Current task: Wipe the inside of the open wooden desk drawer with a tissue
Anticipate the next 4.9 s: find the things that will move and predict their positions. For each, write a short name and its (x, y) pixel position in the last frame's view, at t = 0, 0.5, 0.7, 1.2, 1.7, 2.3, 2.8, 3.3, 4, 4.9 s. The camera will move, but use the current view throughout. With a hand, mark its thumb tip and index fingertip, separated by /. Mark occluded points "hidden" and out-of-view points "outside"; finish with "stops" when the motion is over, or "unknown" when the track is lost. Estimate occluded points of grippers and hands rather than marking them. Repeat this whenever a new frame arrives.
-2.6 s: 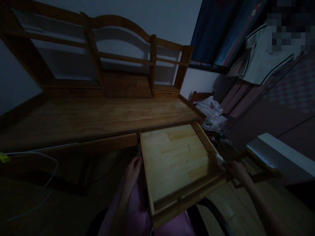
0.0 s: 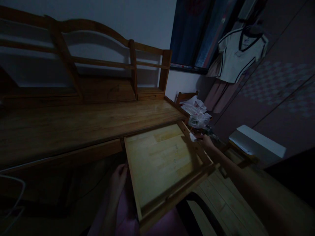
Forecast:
white tissue: (193, 137) (204, 155) (204, 154) (218, 147) (207, 150) (205, 151) (212, 150) (218, 152) (206, 152) (226, 149)
right hand: (196, 140)/(194, 139) (210, 158)/(208, 157) (211, 158)/(209, 158) (224, 152)/(222, 148) (212, 152)/(209, 150) (209, 156)/(209, 157) (214, 155)/(216, 155) (218, 156)/(218, 158) (208, 156)/(209, 154) (226, 151)/(227, 154)

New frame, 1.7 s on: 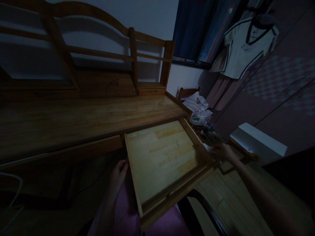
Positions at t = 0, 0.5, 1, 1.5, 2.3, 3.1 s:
white tissue: (208, 147) (207, 148) (213, 147) (220, 150) (207, 149) (228, 146)
right hand: (214, 150)/(211, 148) (211, 154)/(210, 154) (216, 153)/(217, 152) (220, 153)/(220, 155) (210, 153)/(210, 152) (228, 149)/(228, 151)

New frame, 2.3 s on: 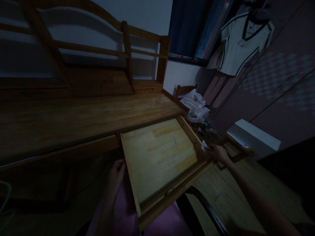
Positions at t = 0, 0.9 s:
white tissue: (205, 146) (225, 142)
right hand: (207, 150)/(207, 148) (225, 145)/(225, 147)

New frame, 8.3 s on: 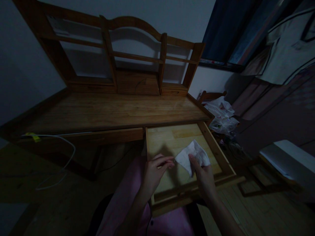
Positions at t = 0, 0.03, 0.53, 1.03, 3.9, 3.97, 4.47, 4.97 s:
white tissue: (192, 157) (192, 157) (190, 158) (192, 157) (137, 145) (129, 140) (145, 147) (138, 141)
right hand: (191, 156)/(190, 154) (191, 156)/(190, 154) (188, 157)/(188, 152) (190, 156)/(189, 154) (177, 159)/(179, 150) (179, 162)/(181, 153) (167, 181)/(162, 170) (167, 182)/(162, 171)

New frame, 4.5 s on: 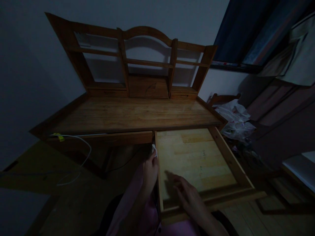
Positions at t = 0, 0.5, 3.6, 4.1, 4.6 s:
white tissue: (155, 151) (148, 145) hidden hidden hidden
left hand: (156, 157)/(157, 150) (148, 155)/(147, 145) unknown

